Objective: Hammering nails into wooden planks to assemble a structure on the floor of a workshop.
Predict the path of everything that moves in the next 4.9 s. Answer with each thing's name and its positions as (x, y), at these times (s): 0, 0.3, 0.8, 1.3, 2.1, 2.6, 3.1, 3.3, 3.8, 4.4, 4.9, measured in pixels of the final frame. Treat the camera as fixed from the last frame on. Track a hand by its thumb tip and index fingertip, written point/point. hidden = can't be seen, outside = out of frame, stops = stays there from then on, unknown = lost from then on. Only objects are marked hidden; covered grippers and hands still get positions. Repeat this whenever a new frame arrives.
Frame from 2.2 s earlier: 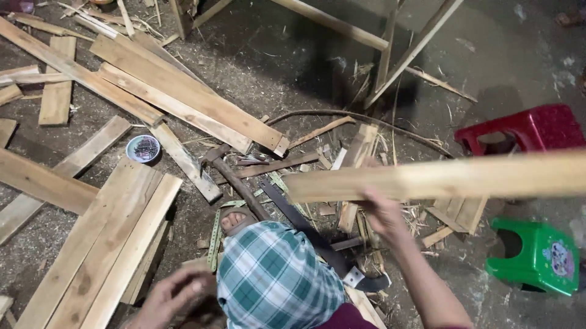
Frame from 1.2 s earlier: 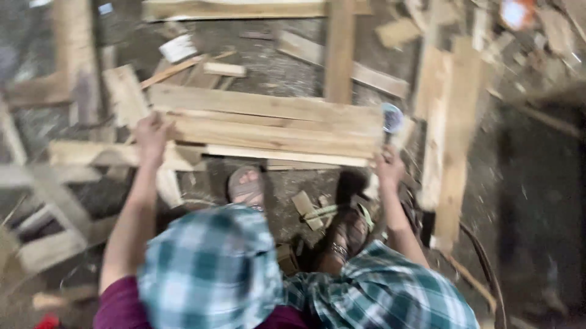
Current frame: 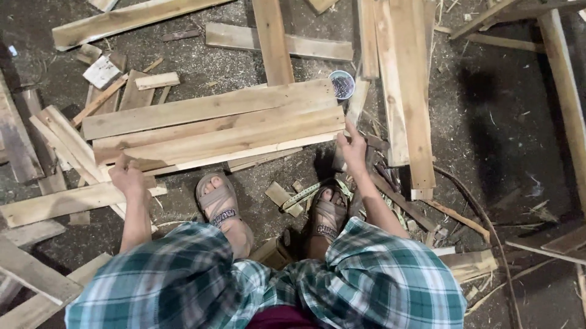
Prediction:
long pale wooden plank: (233, 140) (246, 152) (381, 123) (411, 125) stops
panel of three joined planks: (215, 123) (215, 123) (215, 123) (215, 123) (215, 123) (215, 123) (215, 123) (215, 123) (215, 123) (211, 140) (212, 138)
left hand: (135, 160)/(127, 152) (141, 154)/(139, 145) (275, 155)/(287, 139) (318, 228)/(331, 209) (275, 279)/(300, 261) (254, 271)/(253, 260) (253, 271)/(245, 259) (250, 267)/(241, 257) (243, 267)/(243, 263) (231, 265)/(255, 261) (221, 258)/(230, 240)
right hand: (339, 134)/(348, 118) (363, 148)/(358, 147) (446, 224)/(434, 213) (372, 193)/(377, 183) (308, 229)/(302, 225) (306, 225)/(297, 220) (304, 228)/(296, 221) (305, 222)/(296, 215) (350, 138)/(342, 137) (328, 105)/(328, 111) (329, 118)/(327, 116)

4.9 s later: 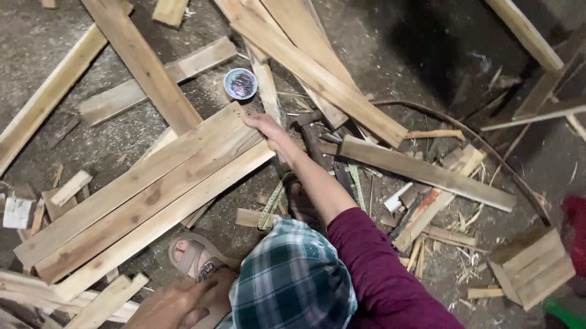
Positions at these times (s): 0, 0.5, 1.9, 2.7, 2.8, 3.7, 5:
panel of three joined planks: (151, 199) (142, 210) stops
grey-brown plank with a white edge: (427, 174) (427, 174) (324, 83) (295, 68) (267, 65) (137, 152) (137, 161)
left hand: (205, 303)/(210, 281) (211, 306)/(218, 276) (206, 300)/(210, 278) (194, 291)/(204, 261) (187, 274)/(210, 245) (158, 156)/(136, 139) (152, 167)/(133, 150)
right hand: (244, 121)/(248, 117) (293, 128)/(295, 114) (312, 103)/(335, 65) (310, 90)/(321, 70) (291, 95)/(296, 65) (197, 108)/(190, 92) (253, 104)/(256, 101)

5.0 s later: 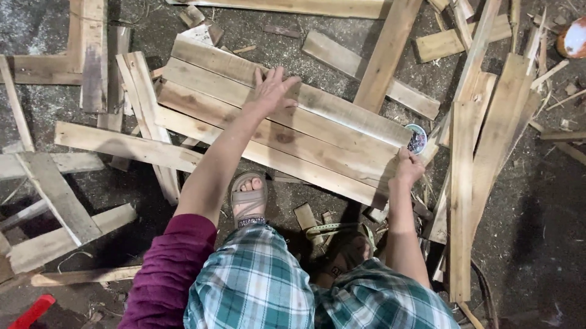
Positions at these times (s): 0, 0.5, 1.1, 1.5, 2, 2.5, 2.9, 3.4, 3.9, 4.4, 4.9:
grey-brown plank with a white edge: (291, 91) (275, 101) (272, 104) (271, 105) (270, 106) (279, 108) (279, 110) (278, 110) (279, 110) (269, 107) (270, 102)
left hand: (294, 105)/(297, 80) (282, 117)/(279, 92) (290, 122)/(294, 94) (291, 123)/(294, 93) (290, 123)/(293, 93) (294, 126)/(298, 94) (293, 128)/(298, 95) (294, 128)/(298, 95) (302, 123)/(296, 97) (304, 121)/(296, 100) (303, 117)/(297, 94)
right hand: (402, 147)/(405, 147) (395, 151)/(394, 153) (398, 152)/(389, 154) (398, 154)/(389, 156) (391, 149)/(392, 145) (394, 152)/(396, 149) (393, 152)/(390, 153) (393, 151)/(389, 153) (395, 149)/(390, 152) (396, 153)/(392, 152) (429, 235)/(444, 229)

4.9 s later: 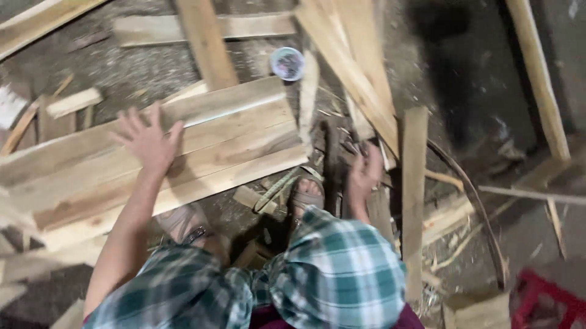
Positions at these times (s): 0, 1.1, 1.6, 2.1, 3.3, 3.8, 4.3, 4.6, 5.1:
grey-brown plank with a white edge: (142, 128) (137, 148) stops
tan plank with saw marks: (414, 201) (202, 101) (108, 122) (119, 121) (110, 118) (105, 124) (100, 124) (108, 117) (111, 122)
left hand: (182, 123)/(159, 104) (165, 96)/(173, 108) (94, 134)/(101, 133) (95, 137)/(106, 143) (175, 111)/(156, 89) (165, 105)/(159, 91) (174, 116)/(156, 97) (189, 117)/(174, 115) (175, 89)/(179, 91)
right hand: (359, 155)/(366, 143) (263, 106)/(247, 56) (294, 81)/(301, 68) (295, 85)/(299, 79) (289, 91)/(287, 83) (284, 101)/(285, 84) (284, 101)/(284, 88) (291, 89)/(292, 75) (284, 92)/(295, 70)

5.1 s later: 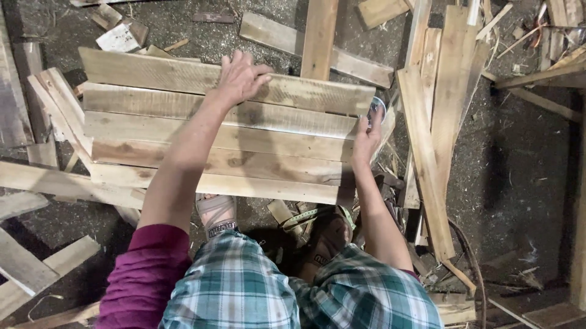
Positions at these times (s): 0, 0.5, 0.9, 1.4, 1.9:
left hand: (271, 72)/(270, 74) (278, 81)/(259, 73) stops
right hand: (362, 120)/(382, 105) (360, 121)/(368, 108) (362, 119)/(368, 107) (361, 122)/(369, 110) (370, 125)/(378, 117)

